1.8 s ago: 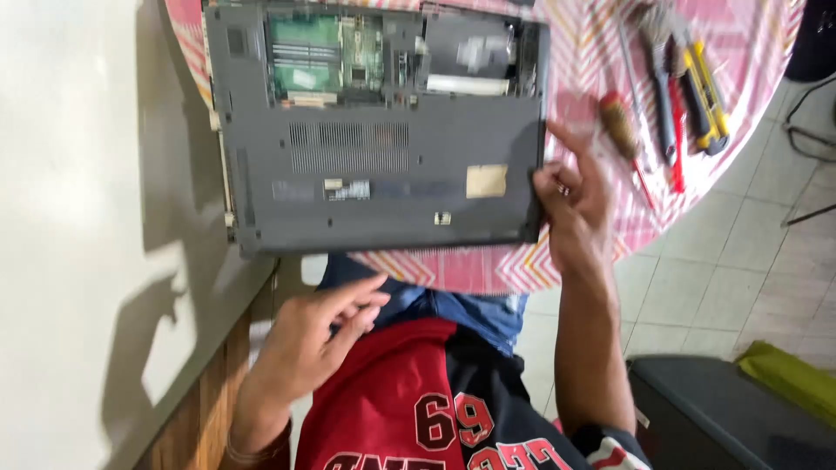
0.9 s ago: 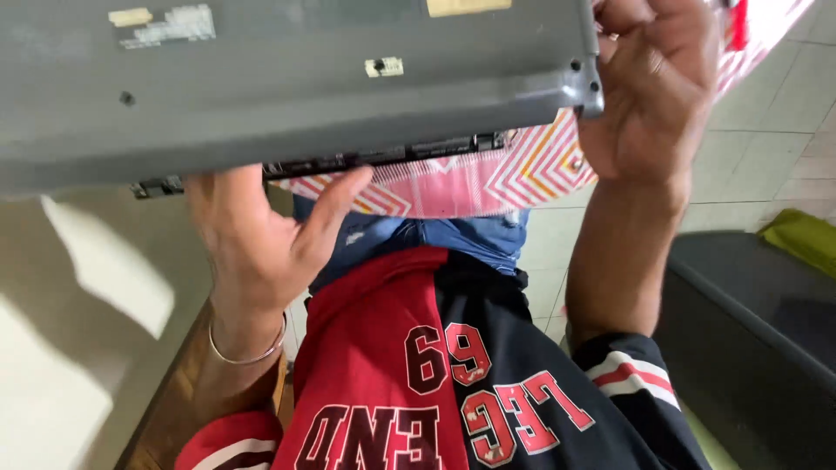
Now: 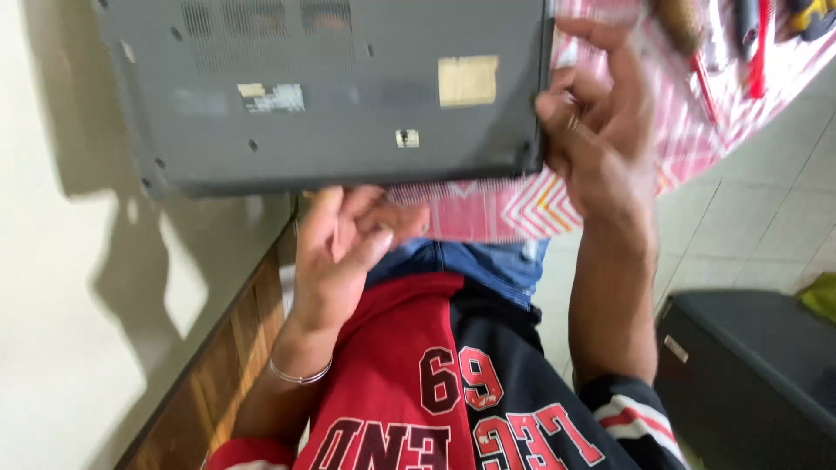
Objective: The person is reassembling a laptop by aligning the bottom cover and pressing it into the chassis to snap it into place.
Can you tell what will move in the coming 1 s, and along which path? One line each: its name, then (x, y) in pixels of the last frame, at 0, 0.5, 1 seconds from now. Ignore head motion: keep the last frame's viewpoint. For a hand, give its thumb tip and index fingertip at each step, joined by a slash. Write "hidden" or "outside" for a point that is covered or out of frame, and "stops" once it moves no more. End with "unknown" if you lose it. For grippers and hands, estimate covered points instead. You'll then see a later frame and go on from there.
gray laptop bottom cover: (333, 46) (315, 10) (327, 37)
left hand: (384, 239)/(360, 187) (116, 111)/(72, 69) (145, 101)/(110, 91)
right hand: (540, 97)/(562, 31) (536, 98)/(547, 40) (544, 108)/(561, 64)

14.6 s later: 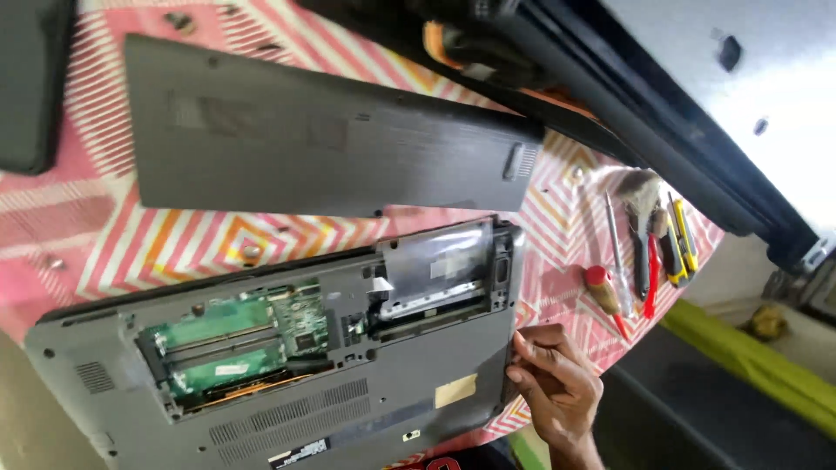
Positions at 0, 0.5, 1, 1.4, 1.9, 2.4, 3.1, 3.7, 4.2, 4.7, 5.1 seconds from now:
gray laptop bottom cover: (307, 372) (320, 371) (306, 357) (345, 345) (343, 355) (359, 372) (423, 374) (411, 371) stops
hard drive caddy with clear plastic sheet: (438, 262) (438, 262) (438, 262) (438, 262) (438, 262) (438, 262) (438, 262) (506, 281) (494, 272) (512, 276) (502, 276)
right hand: (508, 366)/(519, 332) (511, 367)/(520, 334) (522, 381)/(528, 342) (530, 394)/(535, 355) (533, 439)/(553, 404) (530, 386)/(546, 362) (601, 363)/(631, 348) (599, 333)/(585, 330) (580, 323)/(572, 322) (636, 354)/(639, 339) (616, 341)/(609, 336)

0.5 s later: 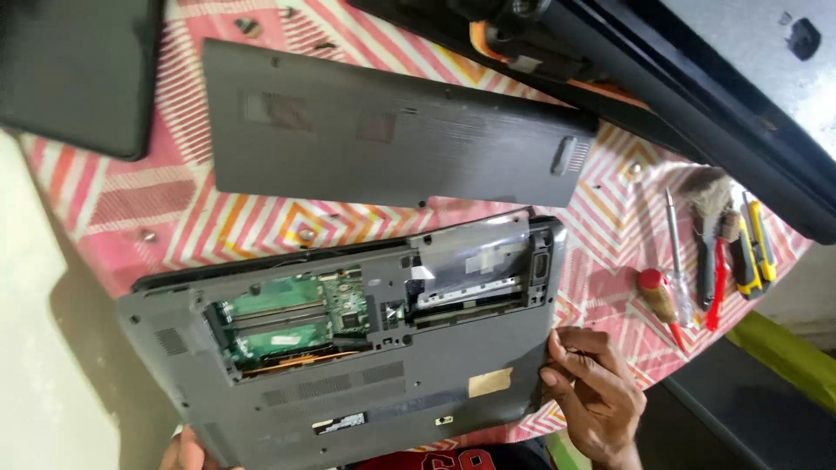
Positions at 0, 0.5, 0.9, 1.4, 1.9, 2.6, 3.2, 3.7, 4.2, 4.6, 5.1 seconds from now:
gray laptop bottom cover: (359, 355) (345, 341) (381, 333) (378, 342) (392, 360) (453, 369) (443, 364) stops
hard drive caddy with clear plastic sheet: (473, 255) (473, 255) (473, 255) (473, 255) (473, 255) (473, 255) (544, 280) (531, 271) (551, 276) (540, 275) (526, 252)
left hand: (242, 461)/(204, 413) (215, 455)/(182, 410) outside/(181, 410) (210, 438)/(175, 395) outside/(176, 442) (303, 469)/(264, 432) outside (517, 371)/(533, 357) (549, 344)/(544, 346) (533, 341)/(547, 334) (521, 291)/(521, 288)
right hand: (545, 371)/(557, 338) (555, 386)/(564, 347) (564, 401)/(571, 361) (564, 447)/(587, 414) (564, 393)/(583, 369) (642, 377)/(677, 364) (640, 345)/(623, 341) (619, 332)/(610, 330) (681, 371)/(685, 355) (660, 355)/(652, 349) (612, 318)/(611, 320)

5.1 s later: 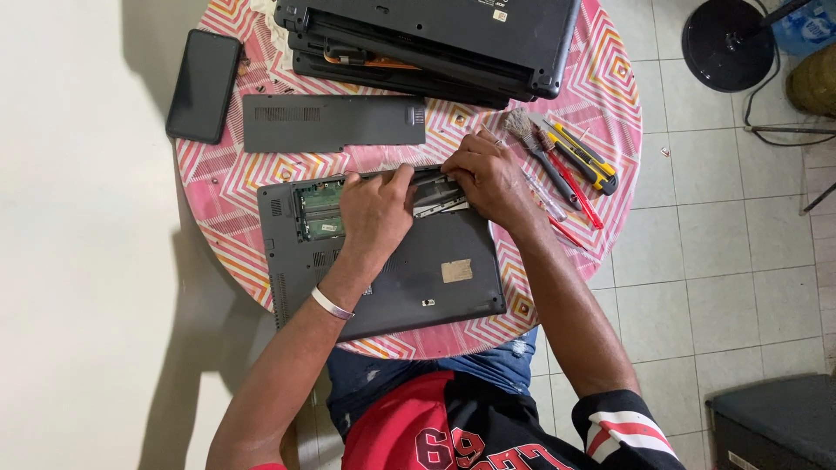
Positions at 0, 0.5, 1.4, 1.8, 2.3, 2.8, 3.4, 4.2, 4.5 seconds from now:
hard drive caddy with clear plastic sheet: (431, 187) (438, 189) (433, 202) (449, 193) (451, 204) (449, 207) (444, 203) stops
left hand: (411, 186)/(406, 180) (400, 187)/(403, 177) (414, 178)/(409, 180) (447, 185)/(449, 182) (445, 208)/(447, 200) (435, 212)/(445, 209) (417, 186)/(425, 185) (417, 200)/(415, 181) (424, 198)/(417, 185)
right hand: (448, 170)/(447, 171) (474, 194)/(473, 174) (469, 217)/(466, 197) (474, 208)/(474, 202) (479, 209)/(480, 202) (479, 207)/(483, 199) (480, 206)/(462, 192) (482, 209)/(462, 205) (468, 208)/(456, 202)

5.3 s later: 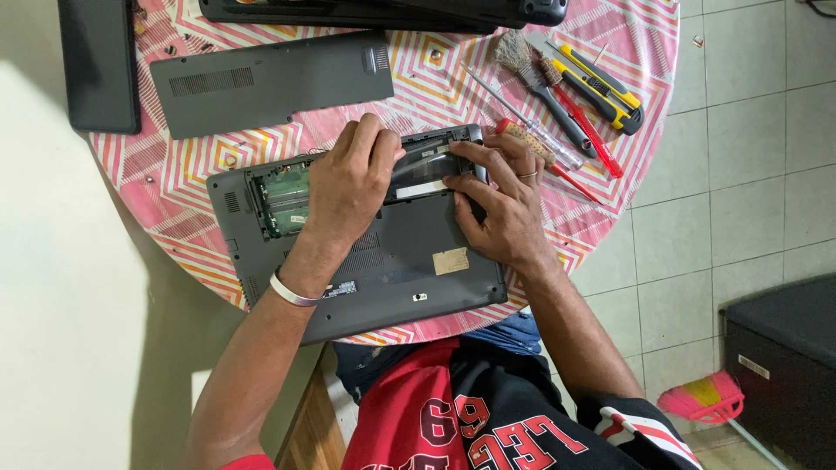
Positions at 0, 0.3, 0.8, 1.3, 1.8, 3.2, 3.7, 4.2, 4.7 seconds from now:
hard drive caddy with clear plastic sheet: (421, 162) (417, 165) (417, 165) (408, 172) (414, 181) (426, 180) (410, 187) (406, 181) (403, 181)
left hand: (400, 143)/(385, 147) (398, 142)/(389, 143) (389, 151)/(391, 151) (384, 148)/(391, 154) (384, 191)/(387, 188) (407, 211)/(401, 214) (363, 203)/(376, 175) (377, 174)/(385, 155) (376, 182)/(386, 166)
right hand: (457, 192)/(448, 187) (455, 197)/(447, 190) (436, 205)/(426, 200) (451, 177)/(429, 152) (449, 197)/(434, 176) (451, 221)/(426, 191) (443, 204)/(424, 160) (438, 202)/(417, 163) (440, 200)/(428, 162)

